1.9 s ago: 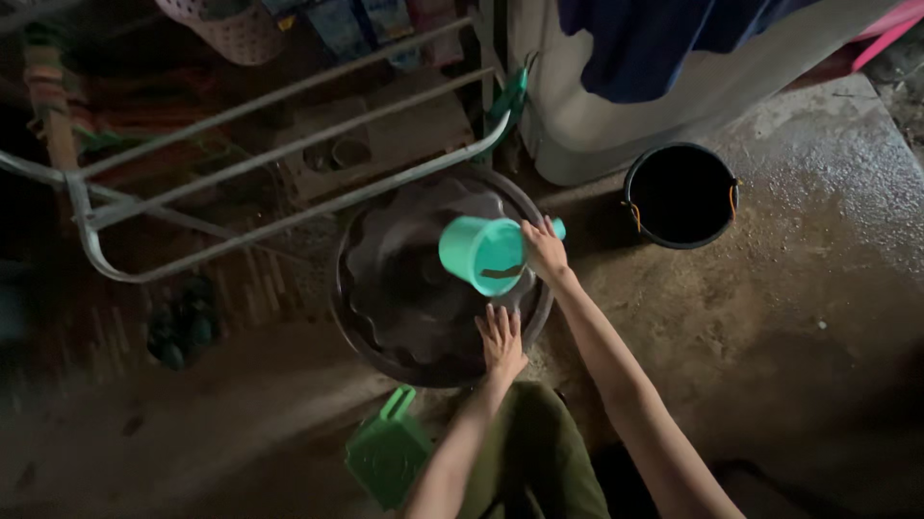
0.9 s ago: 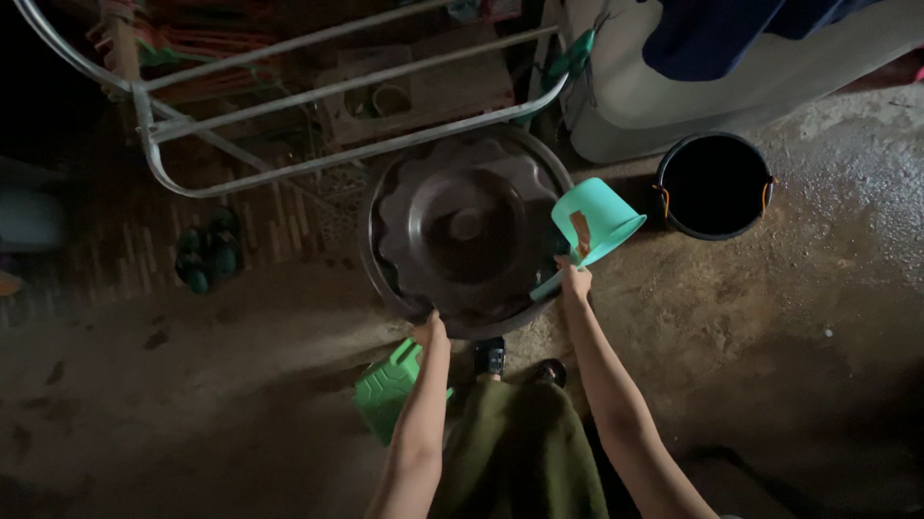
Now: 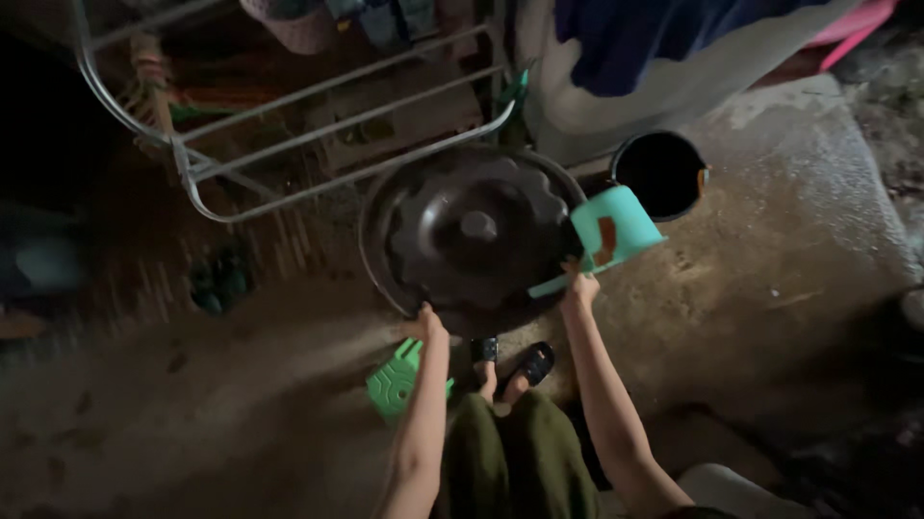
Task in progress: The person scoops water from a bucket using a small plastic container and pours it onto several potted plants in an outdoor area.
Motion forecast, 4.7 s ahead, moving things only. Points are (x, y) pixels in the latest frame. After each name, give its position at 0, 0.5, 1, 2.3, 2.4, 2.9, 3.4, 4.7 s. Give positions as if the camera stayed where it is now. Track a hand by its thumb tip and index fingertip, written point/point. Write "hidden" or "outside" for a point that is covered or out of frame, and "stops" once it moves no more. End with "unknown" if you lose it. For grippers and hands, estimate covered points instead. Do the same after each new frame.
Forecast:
mint green plastic water dipper: (614, 228) (808, 321) (742, 249) (563, 200) (552, 181) (512, 157) (559, 227) (474, 241)
large dark brown round lid: (475, 234) (606, 260) (527, 200) (398, 180) (387, 168) (366, 134) stops
left hand: (424, 301)/(408, 317) (514, 304)/(483, 310) (444, 296)/(409, 296) (402, 283)/(367, 290) (391, 270)/(358, 277) (376, 245)/(347, 237) (429, 285)/(428, 282) (480, 279)/(470, 262)
right hand: (573, 252)/(570, 251) (719, 328)/(732, 316) (652, 277)/(665, 256) (509, 221)/(517, 212) (497, 204)/(502, 206) (489, 214)/(504, 197) (537, 253)/(537, 256) (485, 268)/(494, 270)

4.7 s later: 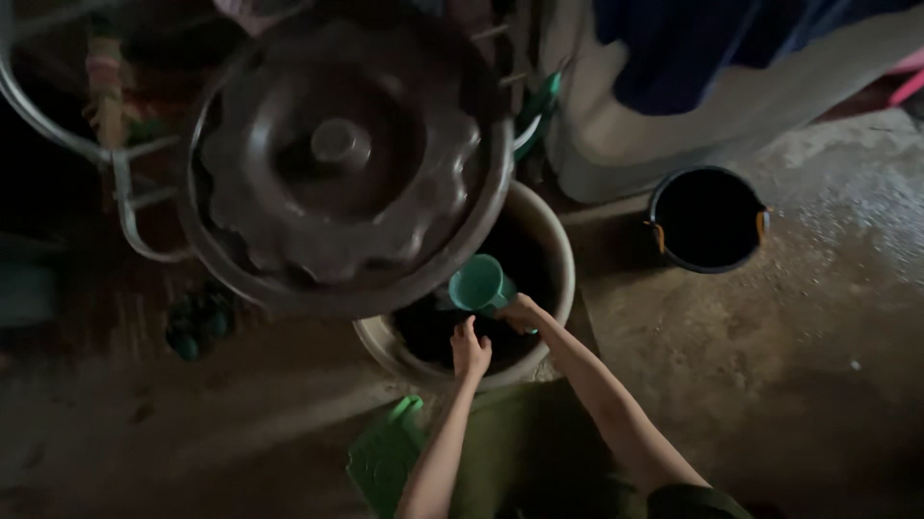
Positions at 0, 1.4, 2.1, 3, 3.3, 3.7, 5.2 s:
mint green plastic water dipper: (481, 285) (843, 247) (860, 194) (503, 261) (492, 276) (508, 270) (694, 274)
left hand: (486, 335)/(474, 312) (722, 303)/(745, 248) (696, 289)/(710, 230) (500, 332)/(479, 288) (478, 349)/(450, 311) (479, 335)/(449, 310) (643, 321)/(661, 269)
right hand: (493, 319)/(504, 323) (787, 267)/(795, 276) (832, 259)/(833, 261) (540, 314)/(539, 303) (501, 316)/(508, 311) (511, 310)/(516, 308) (681, 347)/(679, 356)

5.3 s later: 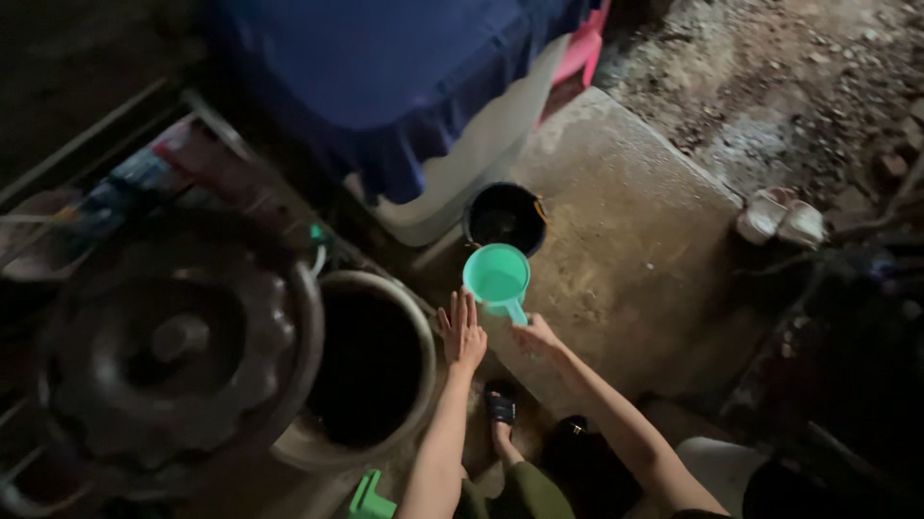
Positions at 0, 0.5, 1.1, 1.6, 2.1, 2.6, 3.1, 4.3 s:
mint green plastic water dipper: (497, 277) (560, 230) (563, 189) (449, 263) (375, 357) (364, 359) (378, 340) (403, 332)
left hand: (478, 326)/(466, 291) (519, 294)/(507, 251) (502, 305)/(492, 262) (461, 333)/(440, 297) (386, 417)/(350, 386) (379, 415)/(344, 403) (388, 407)/(354, 405) (419, 384)/(379, 364)
right hand: (502, 324)/(505, 329) (540, 263)/(550, 265) (566, 239)/(568, 240) (484, 305)/(485, 294) (407, 389)/(413, 379) (392, 385)/(395, 383) (401, 373)/(404, 367) (428, 378)/(433, 373)

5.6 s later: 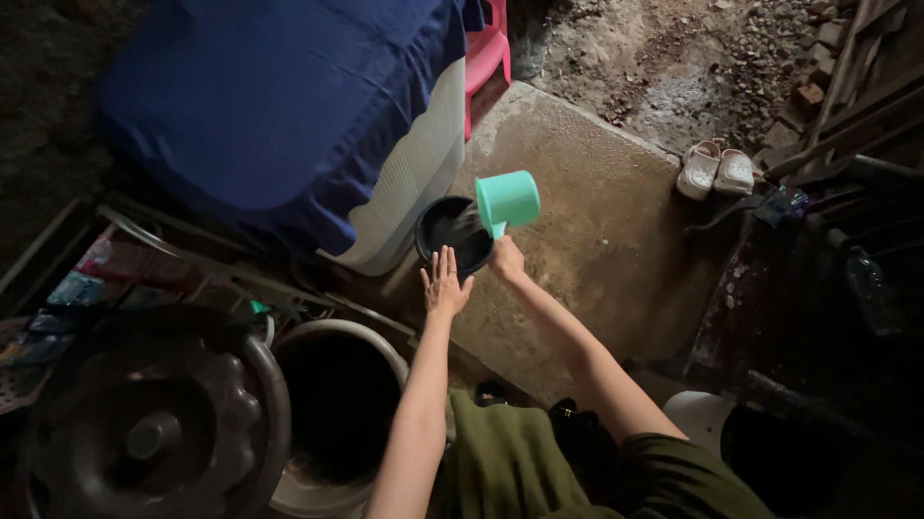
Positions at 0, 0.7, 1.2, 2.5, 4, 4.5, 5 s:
mint green plastic water dipper: (507, 200) (444, 239) (365, 373) (364, 415) (467, 274) (507, 207) (478, 184)
left hand: (473, 276)/(449, 243) (432, 319)/(400, 290) (374, 429)/(332, 419) (367, 444)/(337, 446) (448, 322)/(424, 294) (467, 276)/(444, 245) (469, 265)/(447, 233)
right hand: (495, 243)/(496, 245) (462, 286)/(467, 273) (399, 411)/(399, 398) (377, 437)/(386, 427) (463, 305)/(464, 307) (497, 252)/(497, 247) (499, 231)/(501, 232)

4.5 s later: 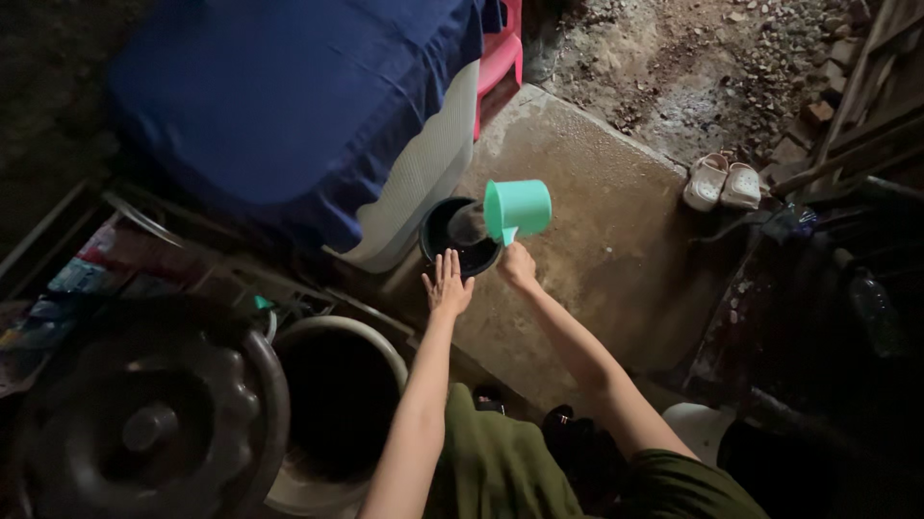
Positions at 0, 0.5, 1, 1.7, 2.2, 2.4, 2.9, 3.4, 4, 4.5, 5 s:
mint green plastic water dipper: (517, 209) (489, 184) (431, 245) (346, 380) (339, 397) (345, 390) (365, 379) (365, 401) (327, 434) (403, 343) (500, 250)
left hand: (473, 276)/(452, 244) (476, 265)/(455, 232) (436, 299)/(408, 270) (357, 426)/(320, 412) (360, 446)/(327, 434) (364, 438)/(333, 428) (370, 425)/(341, 419) (359, 430)/(331, 427) (365, 453)/(325, 439) (422, 384)/(392, 356) (469, 310)/(454, 272)
right hand: (505, 254)/(505, 249) (508, 233)/(509, 233) (460, 286)/(464, 284) (395, 417)/(393, 406) (377, 421)/(379, 417) (377, 418)/(381, 410) (382, 409)/(388, 404) (381, 416)/(390, 411) (367, 446)/(374, 447) (430, 383)/(436, 386) (475, 274)/(485, 279)

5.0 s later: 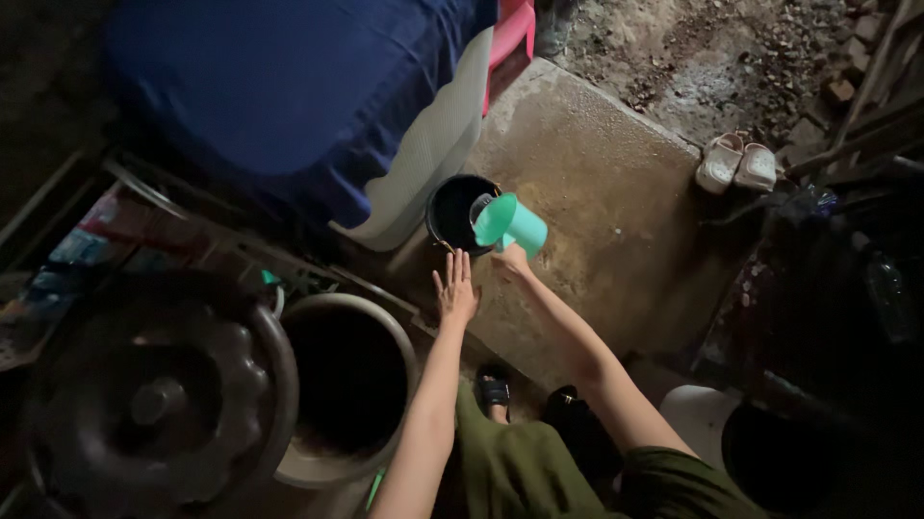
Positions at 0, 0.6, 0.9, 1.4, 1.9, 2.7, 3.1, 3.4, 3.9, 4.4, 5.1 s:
mint green plastic water dipper: (510, 228) (524, 172) (513, 175) (544, 204) (569, 194) (556, 165) (543, 171) (527, 174) (503, 189) (471, 210) (486, 201)
left hand: (477, 289)/(463, 250) (489, 264)/(473, 225) (482, 270)/(463, 232) (481, 280)/(459, 243) (495, 262)/(474, 222) (516, 192)/(502, 146) (505, 194)/(488, 150) (500, 195)/(477, 156) (506, 208)/(476, 179) (490, 228)/(469, 202) (490, 232)/(473, 211)
right hand: (484, 253)/(494, 257) (527, 222)/(530, 223) (531, 225)/(536, 223) (548, 259)/(551, 258) (568, 253)/(573, 252) (570, 211)/(570, 212) (558, 203)/(562, 208) (543, 206)/(549, 200) (517, 210)/(521, 207) (497, 210)/(500, 203) (505, 225)/(511, 201)

